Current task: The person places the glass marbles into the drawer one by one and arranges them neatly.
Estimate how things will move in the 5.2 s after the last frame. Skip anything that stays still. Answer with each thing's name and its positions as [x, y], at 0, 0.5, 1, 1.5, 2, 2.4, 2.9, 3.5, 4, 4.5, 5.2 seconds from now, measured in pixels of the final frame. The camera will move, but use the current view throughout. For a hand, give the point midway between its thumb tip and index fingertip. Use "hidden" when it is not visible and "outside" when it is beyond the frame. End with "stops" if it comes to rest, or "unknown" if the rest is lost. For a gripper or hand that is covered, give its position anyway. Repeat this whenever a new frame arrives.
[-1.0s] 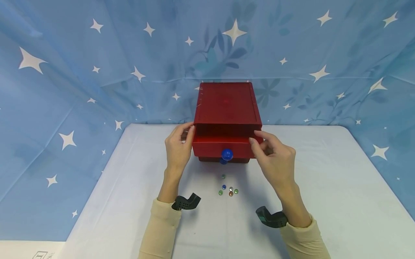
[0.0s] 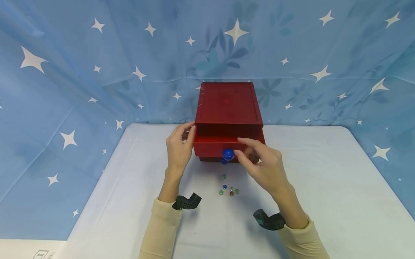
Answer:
right hand: [240, 149] [232, 157] [227, 162] [222, 167] [219, 171] [216, 175] [215, 177] [216, 177] [217, 178] [217, 179] [218, 181]

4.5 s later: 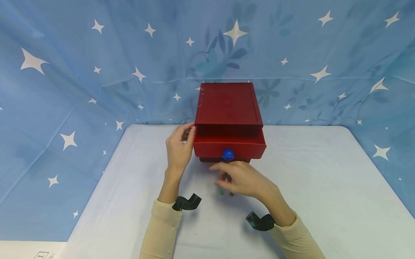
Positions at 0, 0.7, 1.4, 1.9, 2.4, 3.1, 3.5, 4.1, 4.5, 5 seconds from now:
right hand: [217, 179] [218, 182] [223, 184] [226, 187] [227, 190] [228, 190] [228, 189] stops

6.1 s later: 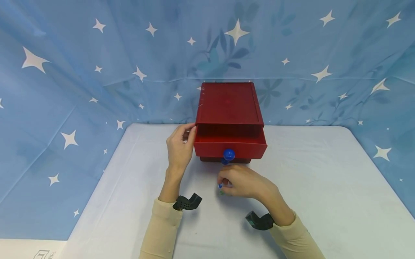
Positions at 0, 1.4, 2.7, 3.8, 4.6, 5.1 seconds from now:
blue glass marble: [220, 186] [219, 188] [219, 187] [221, 182] [228, 170] [235, 162]
right hand: [225, 189] [224, 192] [224, 191] [226, 186] [232, 174] [239, 165]

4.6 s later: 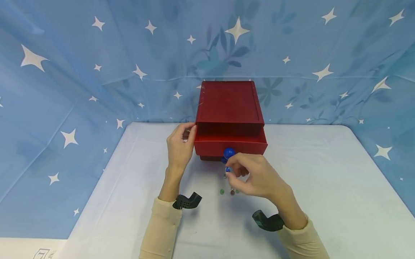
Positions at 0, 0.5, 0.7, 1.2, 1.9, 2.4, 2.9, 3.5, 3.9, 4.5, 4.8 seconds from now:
blue glass marble: [228, 170] [235, 161] [238, 156] [247, 146] [261, 134] [233, 137] [207, 140] hidden hidden hidden hidden
right hand: [232, 174] [239, 165] [243, 159] [251, 150] [264, 135] [264, 135] [263, 136] [261, 137] [259, 140] [256, 142] [255, 143]

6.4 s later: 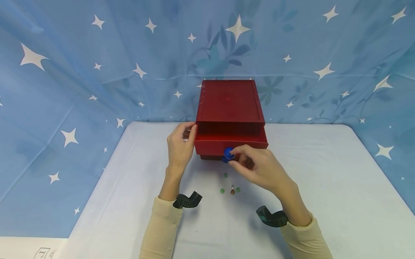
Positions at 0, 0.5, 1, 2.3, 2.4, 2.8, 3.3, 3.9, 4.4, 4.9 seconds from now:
right hand: [236, 163] [232, 168] [227, 176] [226, 176] [227, 176] [226, 176] [228, 176] [232, 185] [235, 191] [236, 194]

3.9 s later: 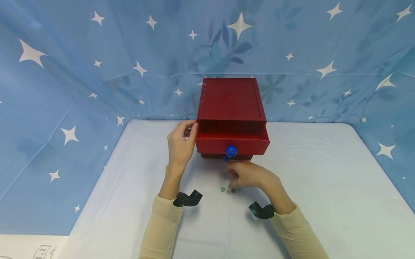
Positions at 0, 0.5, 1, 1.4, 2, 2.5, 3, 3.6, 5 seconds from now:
red glass marble: [233, 191] [233, 191] [232, 191] [231, 189] [230, 187] [229, 184] [228, 183] stops
right hand: [232, 184] [236, 190] [236, 193] [236, 193] [235, 190] [234, 187] stops

